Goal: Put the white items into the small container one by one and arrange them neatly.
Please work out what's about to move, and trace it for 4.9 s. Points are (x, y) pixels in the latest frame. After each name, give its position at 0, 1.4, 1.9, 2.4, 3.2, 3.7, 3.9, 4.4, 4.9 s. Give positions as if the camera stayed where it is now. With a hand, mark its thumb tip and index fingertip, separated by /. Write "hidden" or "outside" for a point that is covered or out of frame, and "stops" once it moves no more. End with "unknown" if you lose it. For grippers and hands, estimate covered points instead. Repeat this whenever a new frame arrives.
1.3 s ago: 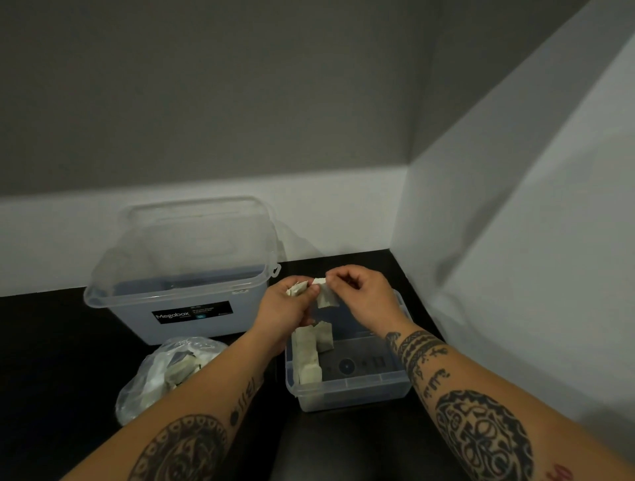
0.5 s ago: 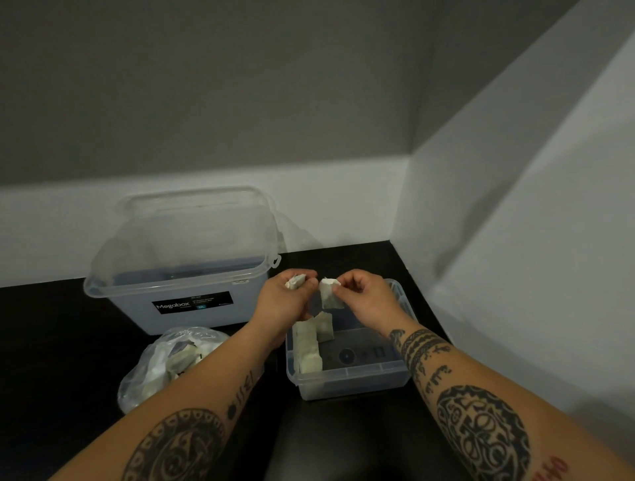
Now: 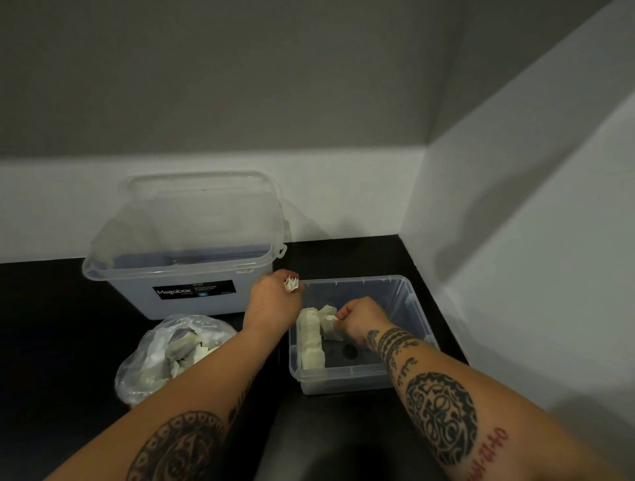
white tea bag: hidden (335, 280) (342, 294) (351, 305) (331, 331) (330, 329) (331, 334) stops
small bunch of white tea bags: (292, 285) (314, 285) (310, 290) (323, 299) (294, 291) (293, 289) (289, 274) (311, 283) (309, 286)
left hand: (296, 282)/(295, 275) (330, 280)/(330, 269) (326, 284)/(331, 274) (344, 290)/(346, 292) (301, 290)/(299, 279) (303, 286)/(299, 277) (295, 278)/(302, 263) (335, 275)/(334, 268) (334, 293)/(342, 278)
right hand: (336, 321)/(335, 321) (349, 300)/(336, 274) (350, 295)/(341, 284) (351, 293)/(350, 285) (335, 326)/(337, 323) (334, 324)/(338, 318) (343, 313)/(344, 310) (347, 267)/(341, 256) (347, 277)/(343, 289)

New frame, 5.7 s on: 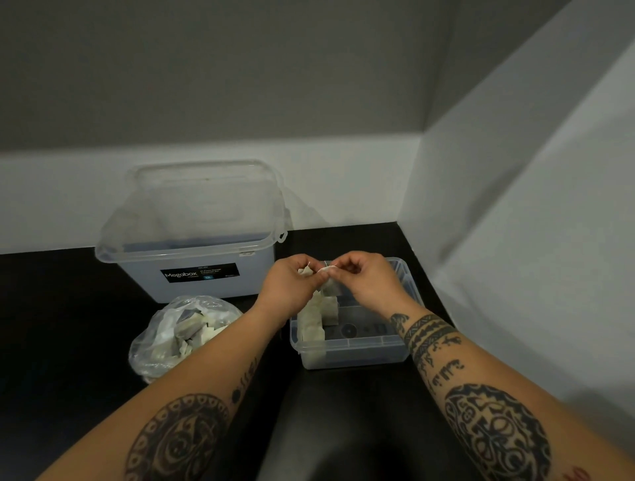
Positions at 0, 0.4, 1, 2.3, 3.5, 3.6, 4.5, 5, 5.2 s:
white tea bag: (328, 279) (333, 312) (330, 314) (333, 291) (332, 322) stops
white tea bag: hidden hidden hidden hidden hidden hidden (326, 249) (328, 258) (332, 268)
small bunch of white tea bags: (306, 271) (290, 268) (289, 260) (292, 263) (286, 272) (287, 272) (308, 254) (306, 263) hidden
left hand: (329, 269)/(325, 270) (305, 263)/(301, 261) (299, 261)/(303, 252) (312, 259)/(311, 254) (299, 272)/(293, 257) (300, 272)/(294, 256) (329, 249)/(334, 241) (329, 265)/(328, 259) (320, 258)/(317, 250)
right hand: (329, 269)/(329, 267) (338, 309)/(338, 305) (336, 312)/(339, 306) (338, 290)/(339, 286) (339, 324)/(343, 321) (337, 325)/(343, 321) (332, 251)/(334, 248) (337, 250)/(335, 248) (340, 261)/(340, 259)

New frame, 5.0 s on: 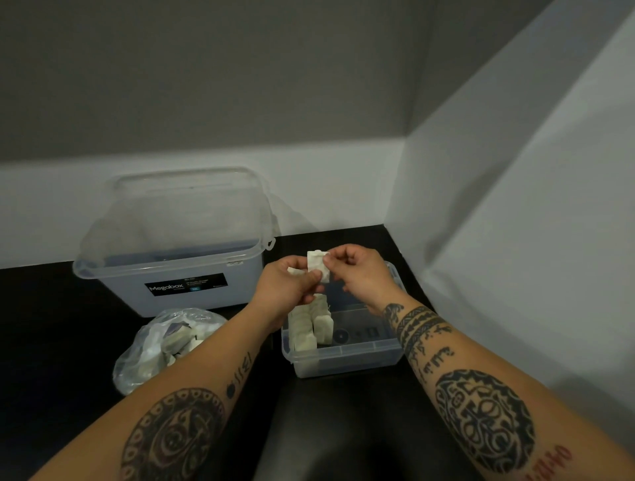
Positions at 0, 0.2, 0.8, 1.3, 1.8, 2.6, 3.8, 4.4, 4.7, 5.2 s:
white tea bag: (319, 266) (322, 276) (324, 337) (325, 332) (325, 332) (325, 332) hidden hidden hidden hidden
white tea bag: hidden (288, 269) (270, 273) (284, 271) (298, 269) (324, 272) (324, 334) (323, 336) (323, 336) hidden
left hand: (319, 272)/(318, 265) (310, 265)/(307, 257) (283, 266)/(284, 259) (281, 267)/(290, 248) (293, 254)/(307, 248) (313, 259)/(317, 260) (286, 279)/(284, 268) (277, 273)/(282, 262) (227, 277)/(233, 271) (167, 339)/(173, 332)
right hand: (326, 257)/(324, 255) (330, 268)/(329, 266) (331, 331)/(332, 327) (335, 325)/(335, 318) (309, 288)/(304, 269) (329, 258)/(328, 257) (327, 340)/(328, 327) (333, 306)/(334, 301) (252, 279)/(254, 274) (192, 342)/(187, 340)

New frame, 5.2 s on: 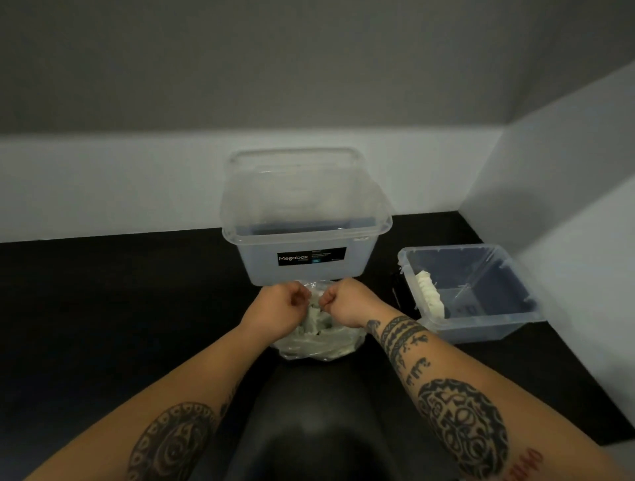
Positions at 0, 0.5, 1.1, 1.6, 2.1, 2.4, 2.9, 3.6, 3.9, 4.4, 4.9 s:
handful of white tea bags: hidden (311, 322) (303, 286) (269, 308) (277, 312) (289, 297) (285, 293) (270, 297) (273, 290) (336, 272) (406, 239)
white tea bag: hidden hidden hidden hidden hidden hidden hidden hidden (322, 291) (370, 272) (431, 241)
left hand: (306, 304)/(310, 298) (303, 332)/(306, 303) (305, 269)/(323, 279) (277, 303)/(283, 284) (275, 305)/(287, 285) (283, 285)/(294, 277) (275, 268)/(300, 265) (285, 286)/(287, 283) (284, 283)/(287, 276) (365, 263)/(369, 267) (429, 232)/(429, 234)
right hand: (329, 308)/(320, 306) (319, 340)/(318, 313) (300, 299)/(306, 275) (300, 329)/(319, 308) (301, 329)/(306, 309) (306, 297)/(311, 285) (288, 293)/(282, 268) (315, 329)/(316, 319) (329, 292)/(319, 286) (371, 272)/(373, 256) (437, 238)/(436, 236)

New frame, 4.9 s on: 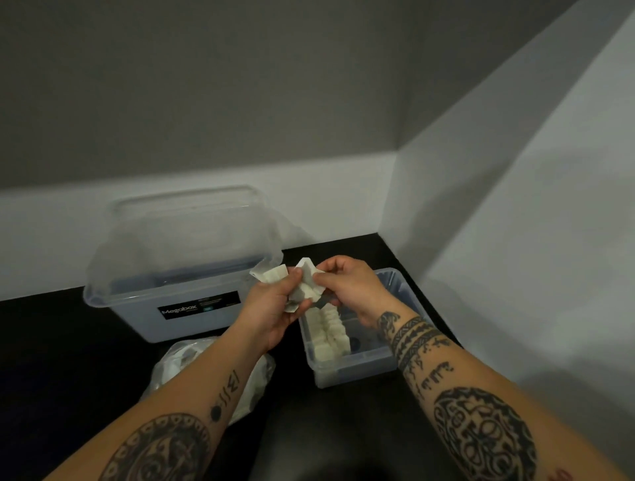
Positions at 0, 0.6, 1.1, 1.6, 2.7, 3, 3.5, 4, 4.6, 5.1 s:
handful of white tea bags: (281, 281) (305, 280) (304, 280) (301, 281) (307, 282) (306, 283) (308, 282) (306, 282) (314, 285) (339, 299)
white tea bag: (309, 279) (344, 294) (350, 343) (342, 348) (357, 306) (345, 350) (341, 353) (340, 352) (348, 352) (348, 352)
left hand: (303, 271)/(305, 272) (327, 282)/(329, 283) (318, 273)/(316, 277) (316, 276)/(312, 278) (323, 276)/(321, 273) (323, 279)/(321, 276) (324, 280)/(321, 277) (322, 279)/(318, 277) (327, 289)/(328, 275) (362, 299)/(359, 288)
right hand: (313, 275)/(315, 273) (334, 287)/(333, 283) (349, 341)/(347, 334) (343, 349)/(344, 342) (359, 296)/(359, 293) (348, 352)/(345, 346) (344, 354)/(344, 342) (342, 355)/(342, 338) (355, 317)/(351, 313) (340, 286)/(340, 282)

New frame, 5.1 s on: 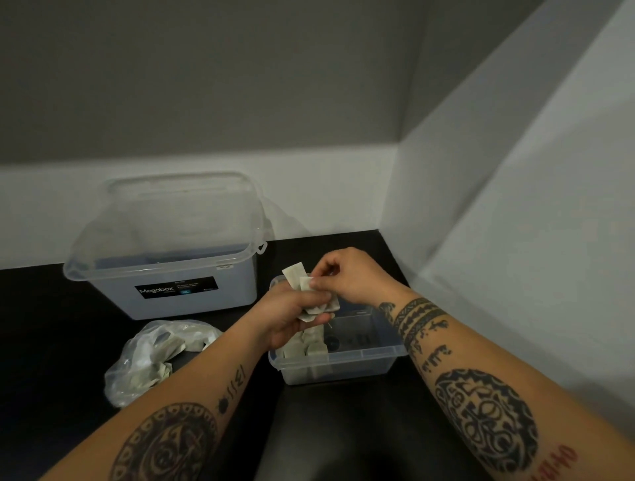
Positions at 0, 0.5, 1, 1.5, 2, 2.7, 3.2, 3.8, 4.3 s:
handful of white tea bags: (307, 294) (284, 272) (295, 274) (287, 273) (287, 273) (315, 295) (320, 297) (317, 271) (315, 285)
white tea bag: (309, 285) (318, 273) (326, 288) (322, 340) (310, 351) stops
white tea bag: hidden hidden hidden hidden hidden (299, 269) (330, 264) (338, 273) (333, 278)
left hand: (330, 296)/(330, 285) (305, 267)/(307, 271) (315, 276)/(316, 276) (301, 269)/(301, 272) (300, 269)/(300, 272) (319, 282)/(327, 285) (330, 281)/(332, 282) (327, 272)/(329, 270) (324, 270)/(324, 273)
right hand: (309, 280)/(309, 277) (326, 281)/(325, 283) (327, 277)/(324, 272) (325, 333)/(324, 328) (316, 353)/(318, 346) (340, 258)/(335, 253) (338, 257)/(338, 259) (343, 277)/(340, 282) (333, 270)/(331, 269)

